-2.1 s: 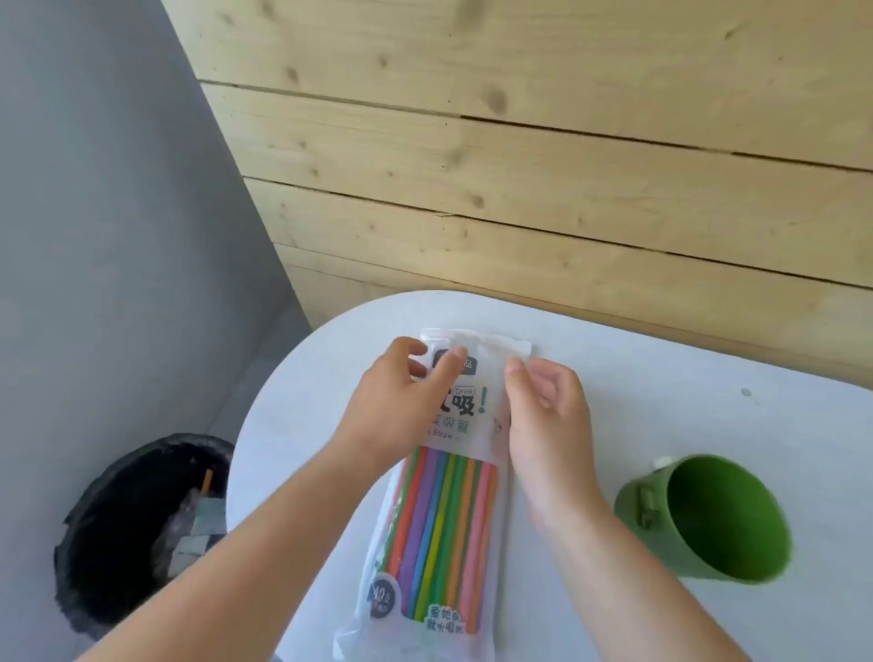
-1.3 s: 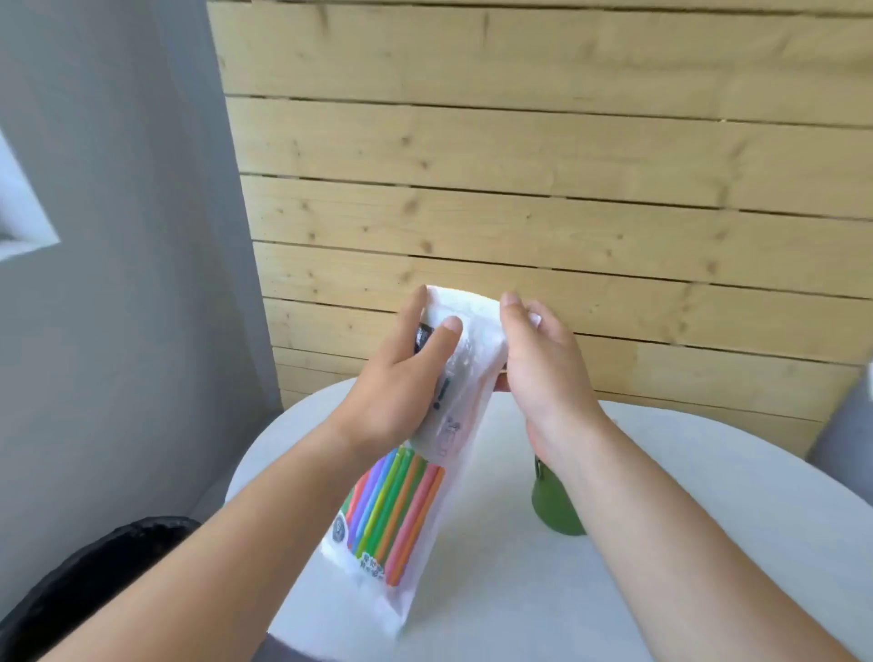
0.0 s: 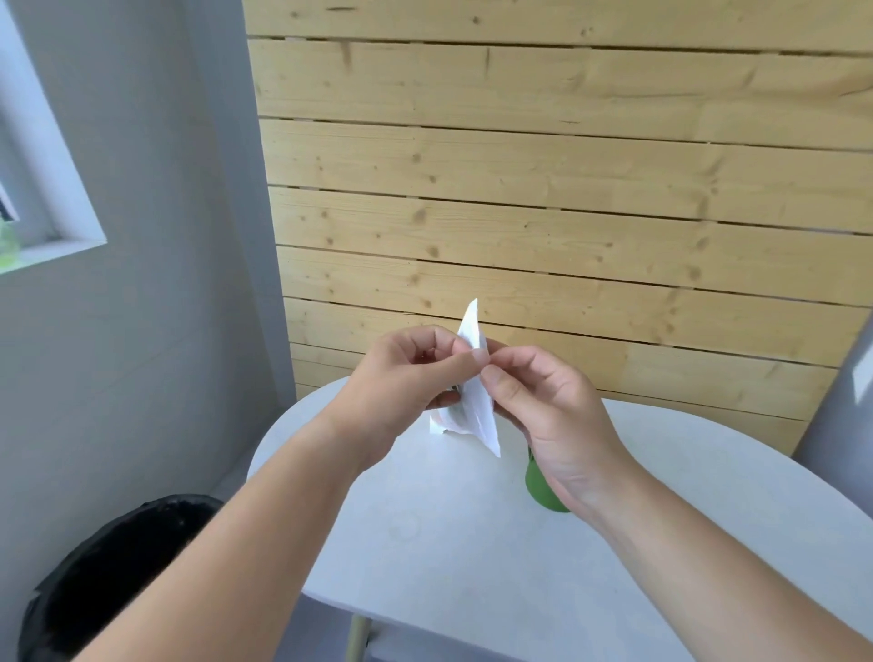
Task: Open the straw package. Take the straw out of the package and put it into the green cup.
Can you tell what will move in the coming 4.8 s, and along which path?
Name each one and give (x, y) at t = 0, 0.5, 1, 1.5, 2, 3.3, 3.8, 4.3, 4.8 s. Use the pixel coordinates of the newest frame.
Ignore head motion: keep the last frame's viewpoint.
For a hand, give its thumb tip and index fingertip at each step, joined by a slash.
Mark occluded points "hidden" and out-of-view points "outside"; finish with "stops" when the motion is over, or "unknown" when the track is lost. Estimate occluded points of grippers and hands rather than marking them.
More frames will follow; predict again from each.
white plastic straw package: (471, 392) (472, 402) (469, 406) (472, 407) (477, 399) (431, 345) (383, 327) (442, 267) (448, 276)
left hand: (486, 356)/(475, 369) (477, 367)/(479, 385) (481, 365)/(472, 383) (479, 366)/(476, 390) (477, 360)/(475, 381) (403, 315)/(482, 346) (417, 293)/(433, 308) (514, 295)/(489, 280) (519, 314)/(489, 291)
right hand: (484, 374)/(481, 369) (480, 381)/(474, 381) (485, 383)/(464, 370) (484, 375)/(474, 395) (509, 362)/(506, 376) (546, 338)/(536, 335) (543, 375)/(502, 380) (560, 387)/(501, 374) (553, 401)/(507, 399)

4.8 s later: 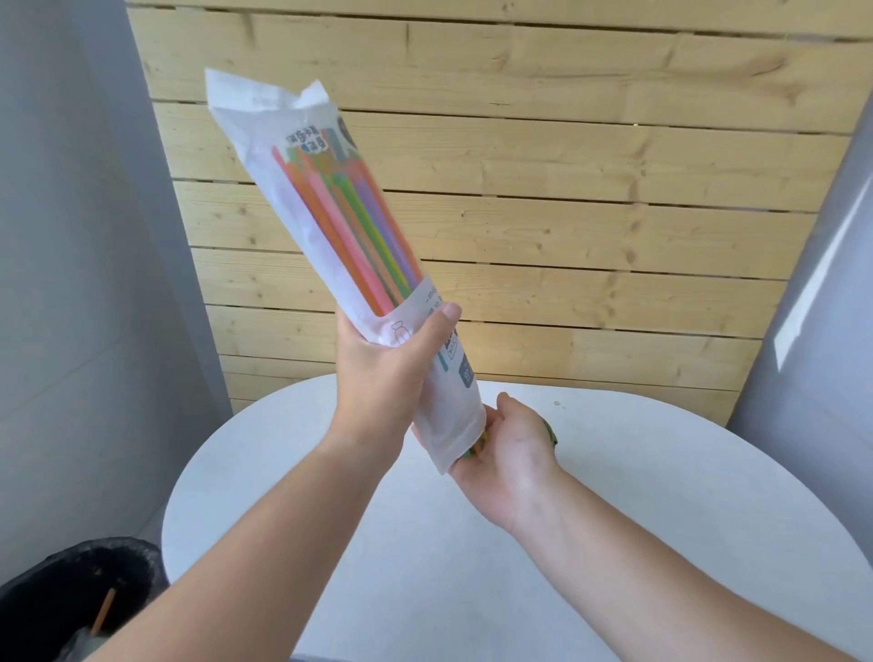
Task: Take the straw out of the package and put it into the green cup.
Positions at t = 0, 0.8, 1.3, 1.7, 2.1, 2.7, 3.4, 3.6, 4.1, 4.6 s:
white plastic straw package: (371, 273) (303, 357) (296, 384) (291, 391) (281, 396) (264, 407) (279, 402) (291, 402) (287, 404) (301, 401)
bunch of pink, blue and yellow straws: hidden (481, 377) (485, 376) (492, 384) (504, 383) (557, 369) (643, 391) (619, 401) (568, 393) (557, 397)
left hand: (451, 311)/(419, 287) (393, 345)/(396, 343) (386, 355)/(393, 353) (379, 359)/(386, 356) (365, 363)/(372, 361) (346, 365)/(348, 365) (366, 370)/(367, 365) (376, 373)/(378, 369) (372, 376)/(374, 370) (384, 373)/(385, 367)
right hand: (498, 399)/(452, 401) (496, 353)/(488, 394) (520, 348)/(517, 379) (523, 353)/(523, 375) (556, 348)/(558, 361) (637, 335)/(645, 348) (701, 320)/(708, 333) (643, 336)/(653, 345) (570, 319)/(583, 333) (597, 330)/(592, 364)

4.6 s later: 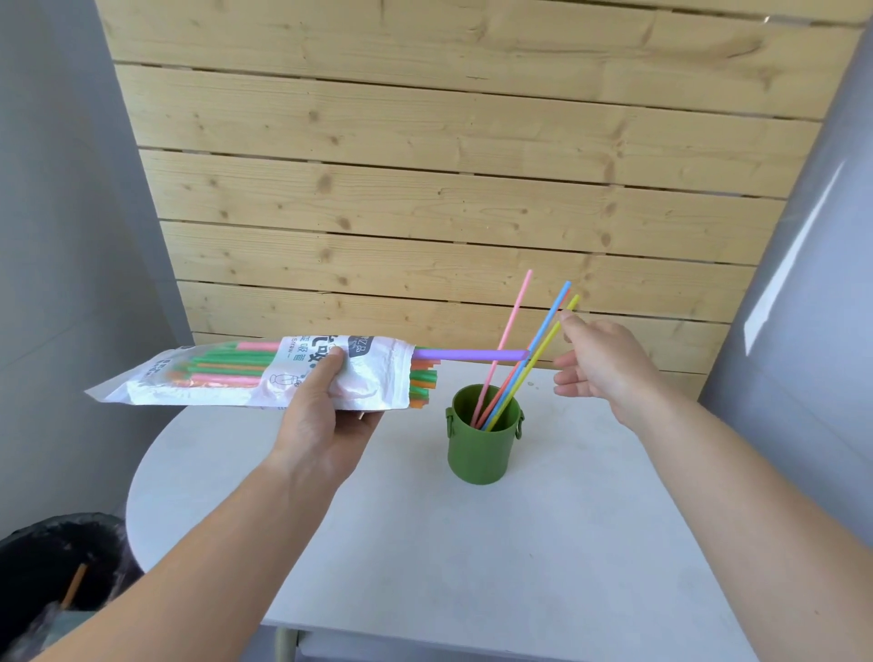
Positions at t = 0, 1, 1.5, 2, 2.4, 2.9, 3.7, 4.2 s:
white plastic straw package: (266, 374) (291, 304) (270, 340) (255, 367) (247, 379) (268, 375) (274, 375) (276, 374)
bunch of green and purple straws: hidden (477, 388) (457, 366) (457, 343) (541, 308) (563, 326) (494, 339) (511, 344)
left hand: (351, 347)/(354, 342) (396, 325)/(389, 316) (366, 330)/(364, 323) (343, 337)/(351, 333) (338, 349)/(343, 346) (356, 350)/(351, 343) (360, 352)/(360, 344) (362, 351)/(360, 343)
right hand: (564, 308)/(560, 341) (479, 360)/(479, 381) (483, 349)/(483, 363) (521, 313)/(522, 329) (600, 259)/(608, 277) (598, 270)/(616, 283) (500, 311)/(520, 274) (523, 284)/(548, 250)

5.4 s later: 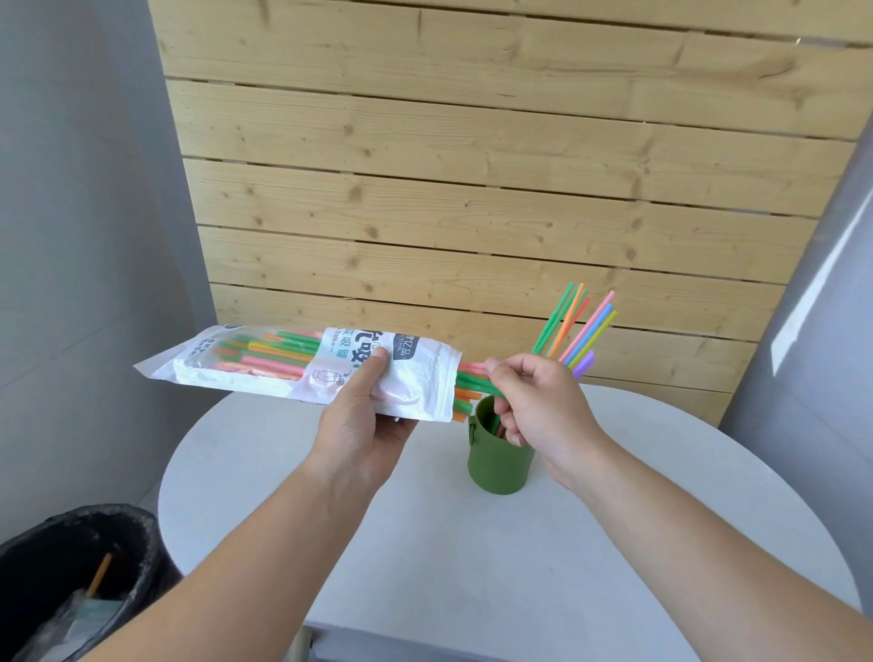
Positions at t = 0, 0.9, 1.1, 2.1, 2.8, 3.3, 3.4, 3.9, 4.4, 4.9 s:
white plastic straw package: (308, 367) (293, 373) (301, 375) (291, 375) (294, 378) (290, 378) (285, 378) (273, 380) (266, 386) (268, 385)
bunch of pink and green straws: (475, 379) (463, 369) (467, 376) (451, 367) (452, 374) (460, 376) (459, 368) (474, 323) (555, 311) (622, 361)
left hand: (394, 351)/(399, 345) (377, 349)/(381, 344) (385, 350)/(386, 343) (372, 343)/(380, 340) (377, 349)/(383, 348) (375, 352)/(378, 348) (369, 350)/(373, 345) (351, 345)/(359, 343) (350, 355)/(353, 354) (350, 355)/(353, 352)
right hand: (488, 359)/(489, 382) (518, 338)/(515, 361) (512, 341)/(497, 364) (505, 346)/(510, 348) (500, 352)/(507, 359) (505, 360)/(513, 362) (514, 352)/(521, 352) (564, 296)/(569, 295) (650, 278)/(652, 279) (674, 317)/(681, 317)

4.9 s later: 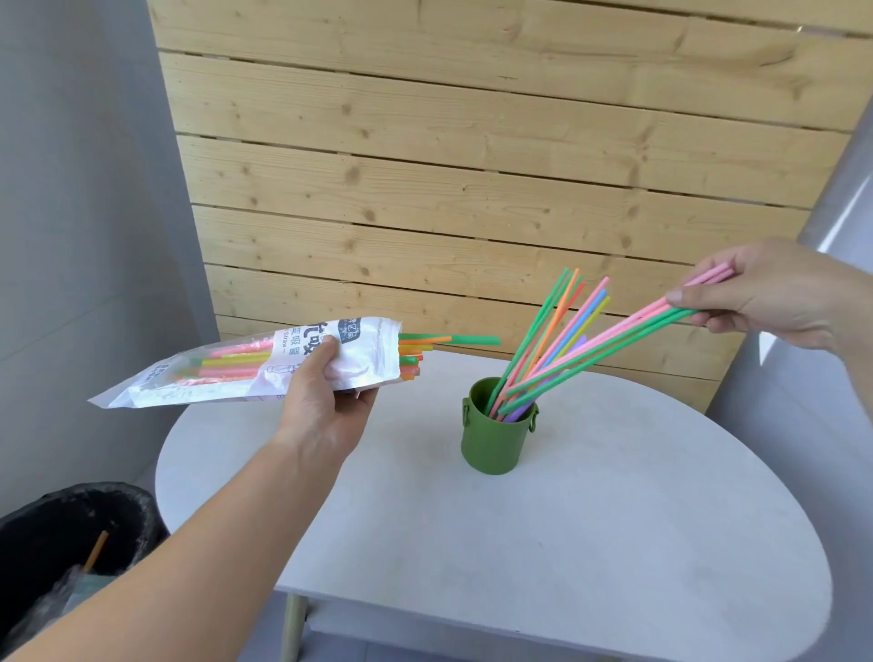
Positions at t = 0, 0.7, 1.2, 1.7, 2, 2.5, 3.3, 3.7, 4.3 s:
white plastic straw package: (265, 364) (270, 365) (270, 358) (272, 337) (294, 301) (307, 332) (264, 345) (284, 348) (294, 352)
bunch of pink and green straws: (614, 337) (522, 327) (522, 332) (522, 332) (522, 332) (522, 332) (522, 332) (522, 332) hidden
bunch of green, orange and yellow straws: hidden hidden hidden (449, 337) (474, 364) (472, 374) (519, 327) (602, 322) (529, 357)
left hand: (347, 336)/(350, 334) (352, 338)/(356, 335) (351, 333)/(355, 330) (354, 316)/(367, 307) (382, 315)/(388, 304) (391, 334)/(394, 326) (351, 326)/(355, 323) (369, 332)/(370, 326) (378, 336)/(380, 328)
right hand: (666, 302)/(673, 303) (528, 297)/(543, 285) (532, 263)/(548, 237) (532, 286)/(536, 346) (503, 334)/(487, 367) (482, 367)/(486, 372) (585, 320)/(587, 313) (658, 297)/(658, 289) (546, 322)/(548, 318)

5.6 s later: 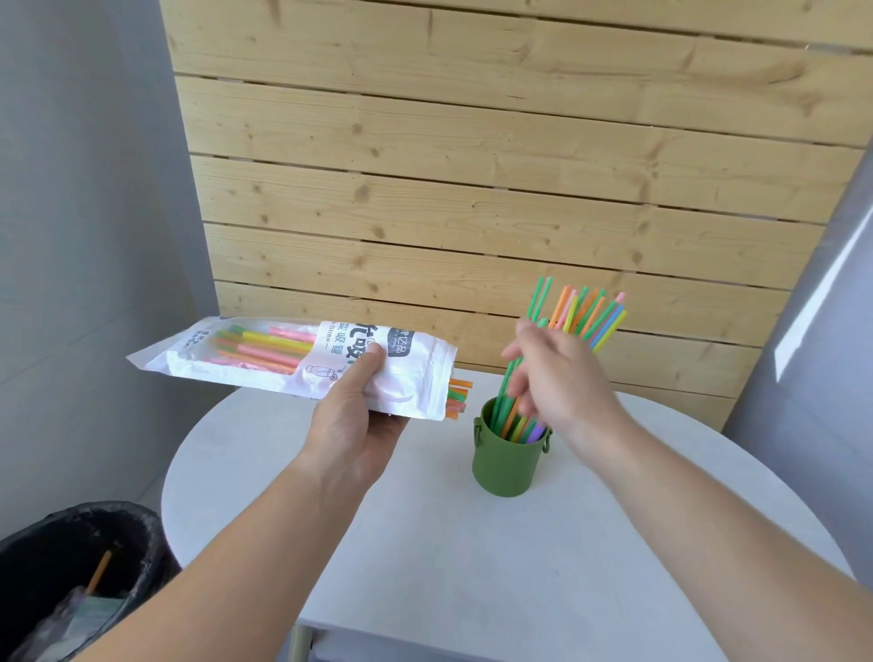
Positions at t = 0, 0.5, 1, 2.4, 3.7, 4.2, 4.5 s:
white plastic straw package: (307, 360) (311, 342) (300, 366) (286, 377) (284, 380) (268, 389) (273, 386)
bunch of green, orange and pink straws: hidden (479, 401) (474, 384) (486, 371) (511, 345) (606, 306) (652, 323)
left hand: (391, 347)/(398, 340) (405, 342)/(401, 334) (387, 348)/(390, 345) (376, 355)/(372, 352) (362, 349)/(368, 346) (349, 354)/(353, 355) (354, 354)/(358, 355)
right hand: (526, 318)/(512, 361) (492, 370)/(492, 409) (503, 355)/(503, 391) (542, 334)/(545, 366) (568, 309)/(573, 332) (671, 247)/(689, 267) (711, 258)/(728, 278)

